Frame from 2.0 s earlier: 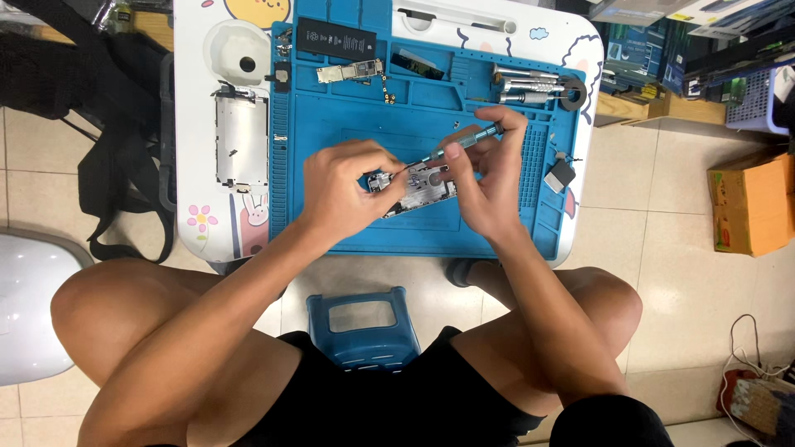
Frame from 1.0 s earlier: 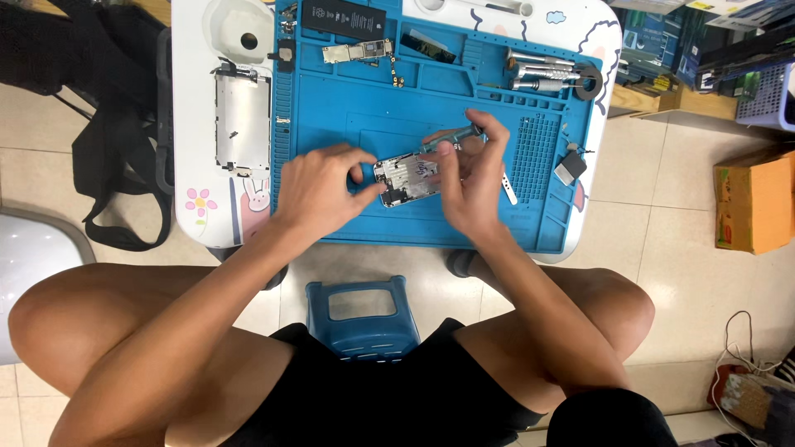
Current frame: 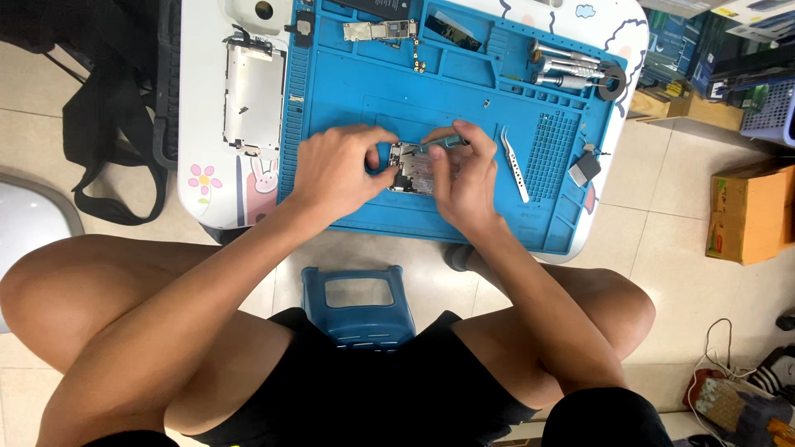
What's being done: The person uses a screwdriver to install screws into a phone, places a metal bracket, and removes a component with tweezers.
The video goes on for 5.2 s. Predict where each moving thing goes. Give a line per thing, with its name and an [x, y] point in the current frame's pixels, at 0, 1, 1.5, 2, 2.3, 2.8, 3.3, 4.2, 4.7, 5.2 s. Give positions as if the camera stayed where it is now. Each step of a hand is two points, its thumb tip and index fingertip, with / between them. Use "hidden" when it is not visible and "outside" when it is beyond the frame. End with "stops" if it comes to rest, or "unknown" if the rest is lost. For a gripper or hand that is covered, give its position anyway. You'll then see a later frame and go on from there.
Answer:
teal precision screwdriver: [437, 144] [431, 144] [422, 147] [431, 137] [437, 131] [428, 137] [420, 142] [436, 141] [420, 151] [416, 148]
right hand: [442, 147]/[458, 125] [426, 148]/[439, 130] [409, 148]/[411, 128] [402, 144]/[400, 119] [419, 129]/[438, 109] [397, 147]/[400, 116] [405, 146]/[413, 118] [423, 140]/[434, 131] [418, 153]/[417, 150] [410, 152]/[416, 145]

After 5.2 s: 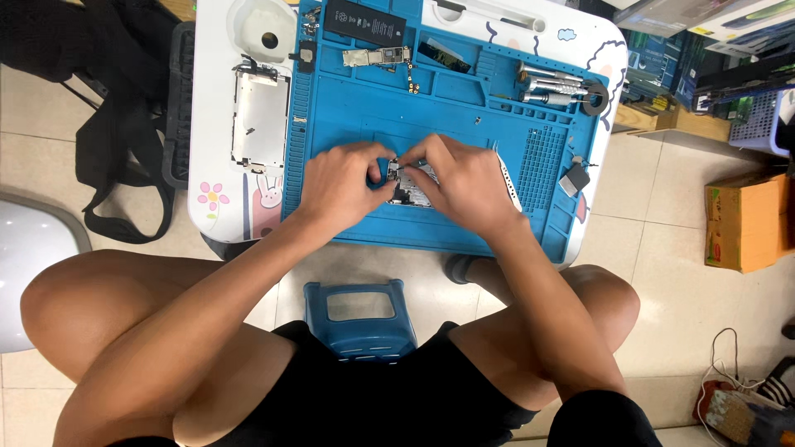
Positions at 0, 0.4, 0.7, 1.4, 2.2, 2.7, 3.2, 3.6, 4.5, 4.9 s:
silver phone housing: [420, 186] [418, 188] [420, 184] [411, 187] [409, 187] [412, 190] [412, 190] [405, 187] [418, 185] [441, 182]
teal precision screwdriver: [414, 163] [413, 162] [417, 157] [412, 163] [410, 163] [417, 163] [415, 164] [407, 165] [421, 165] [389, 175]
right hand: [408, 166]/[413, 160] [410, 167]/[411, 155] [396, 163]/[407, 150] [398, 164]/[414, 161] [400, 168]/[403, 154] [413, 167]/[417, 159] [408, 164]/[419, 158] [405, 168]/[410, 150] [410, 167]/[429, 154] [386, 174]/[398, 177]

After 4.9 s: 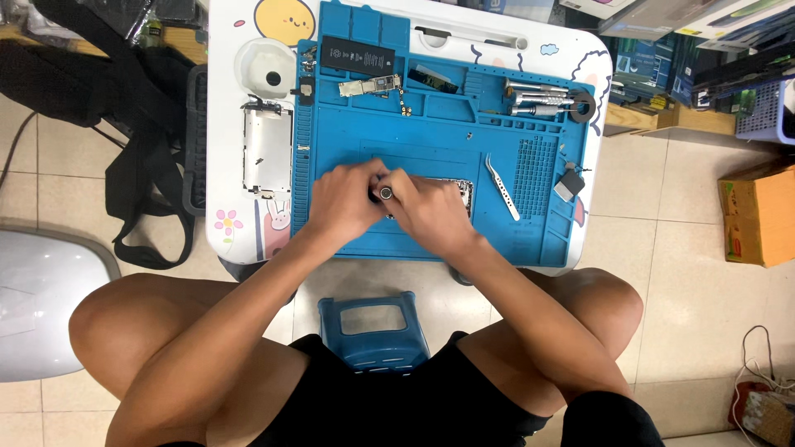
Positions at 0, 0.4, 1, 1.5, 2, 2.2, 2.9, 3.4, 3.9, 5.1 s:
silver phone housing: [435, 196] [419, 199] [425, 202] [422, 201] [423, 200] [424, 203] [424, 196] stops
teal precision screwdriver: [386, 192] [415, 178] [416, 182] [421, 181] [415, 184] [412, 186] [416, 184] [420, 180] [451, 174] [481, 165]
left hand: [383, 199]/[383, 183] [392, 198]/[389, 177] [397, 197]/[391, 175] [394, 199]/[391, 177] [395, 198]/[392, 177] [395, 198]/[390, 176] [367, 189]/[372, 168] [288, 160]/[295, 158] [296, 161]/[300, 159] [413, 189]/[416, 189]
right hand: [384, 191]/[395, 194] [396, 180]/[410, 175] [423, 181]/[420, 183] [412, 179]/[429, 178] [411, 186]/[420, 179] [409, 190]/[411, 186] [402, 185]/[415, 179] [408, 184]/[421, 179] [426, 168]/[444, 168] [465, 162]/[481, 159]

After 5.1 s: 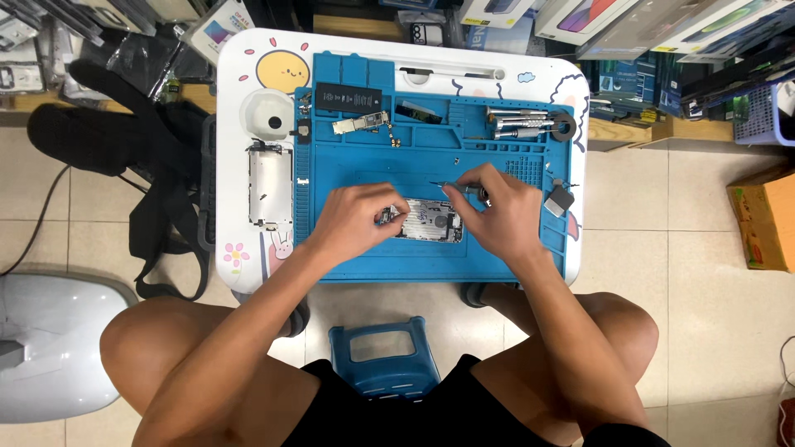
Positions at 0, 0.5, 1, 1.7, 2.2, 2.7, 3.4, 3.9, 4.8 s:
teal precision screwdriver: [462, 187] [460, 190] [469, 182] [472, 186] [479, 181] [477, 178] [451, 194] [443, 196] [420, 196]
left hand: [402, 214]/[404, 214] [403, 212]/[410, 215] [402, 201]/[407, 201] [405, 207]/[404, 177] [402, 201]/[403, 183] [400, 201]/[402, 183] [401, 199]/[405, 188] [404, 200]/[409, 193] [383, 234]/[382, 201]
right hand: [448, 186]/[462, 182] [444, 189]/[456, 185] [452, 180]/[468, 176] [455, 184]/[463, 182] [486, 167]/[472, 178] [490, 163]/[469, 175] [423, 187]/[422, 201] [411, 199]/[407, 205] [407, 203]/[407, 203]

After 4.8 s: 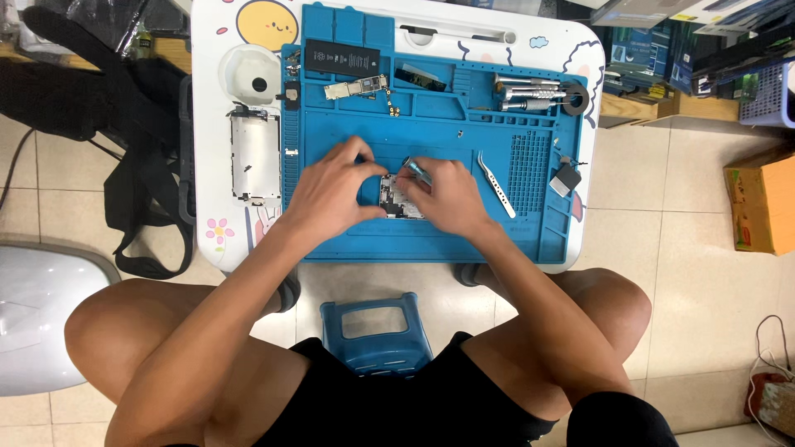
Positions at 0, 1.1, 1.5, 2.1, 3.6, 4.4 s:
silver phone housing: [412, 199] [401, 198] [402, 189] [397, 204] stops
teal precision screwdriver: [420, 173] [446, 154] [463, 137] [435, 157] [445, 164] [517, 157]
tiny metal bracket: hidden [412, 150] [432, 133] [408, 149] hidden hidden
left hand: [379, 213]/[379, 177] [394, 145]/[403, 137] [395, 133]/[406, 133] [399, 140]/[412, 143] [390, 166]/[404, 155] [394, 167]/[408, 157]
right hand: [405, 180]/[405, 180] [421, 150]/[420, 153] [436, 134]/[431, 142] [415, 149]/[415, 149] [438, 168]/[441, 158] [515, 165]/[521, 150]

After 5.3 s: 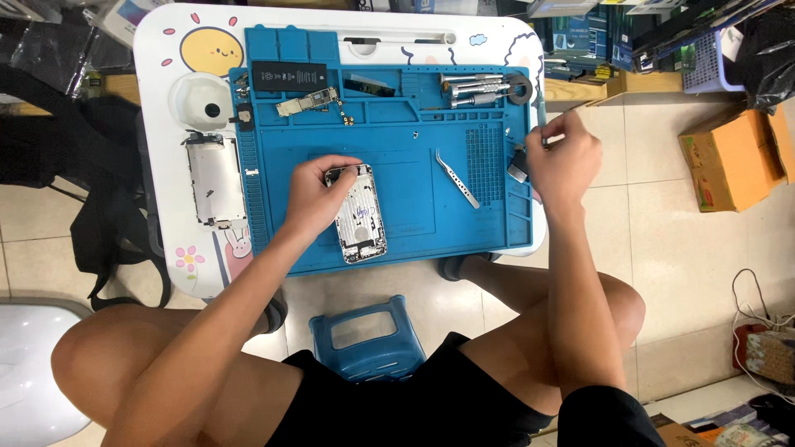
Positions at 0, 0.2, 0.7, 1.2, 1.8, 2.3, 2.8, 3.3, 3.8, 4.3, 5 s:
teal precision screwdriver: [534, 151] [525, 146] [501, 130] stops
curved silver tweezers: [457, 181] [457, 181] [457, 181] [441, 180] [434, 166] [413, 163] [407, 164] [385, 177] [382, 178] stops
right hand: [543, 137]/[546, 137] [527, 153]/[530, 156] [472, 174]/[480, 173] [453, 192]/[462, 191] [443, 182]/[447, 182] [420, 171]/[416, 163] [416, 165]/[402, 164] [396, 182]/[391, 176] [394, 181]/[387, 179] [395, 178]/[390, 177] [389, 182]/[388, 183]

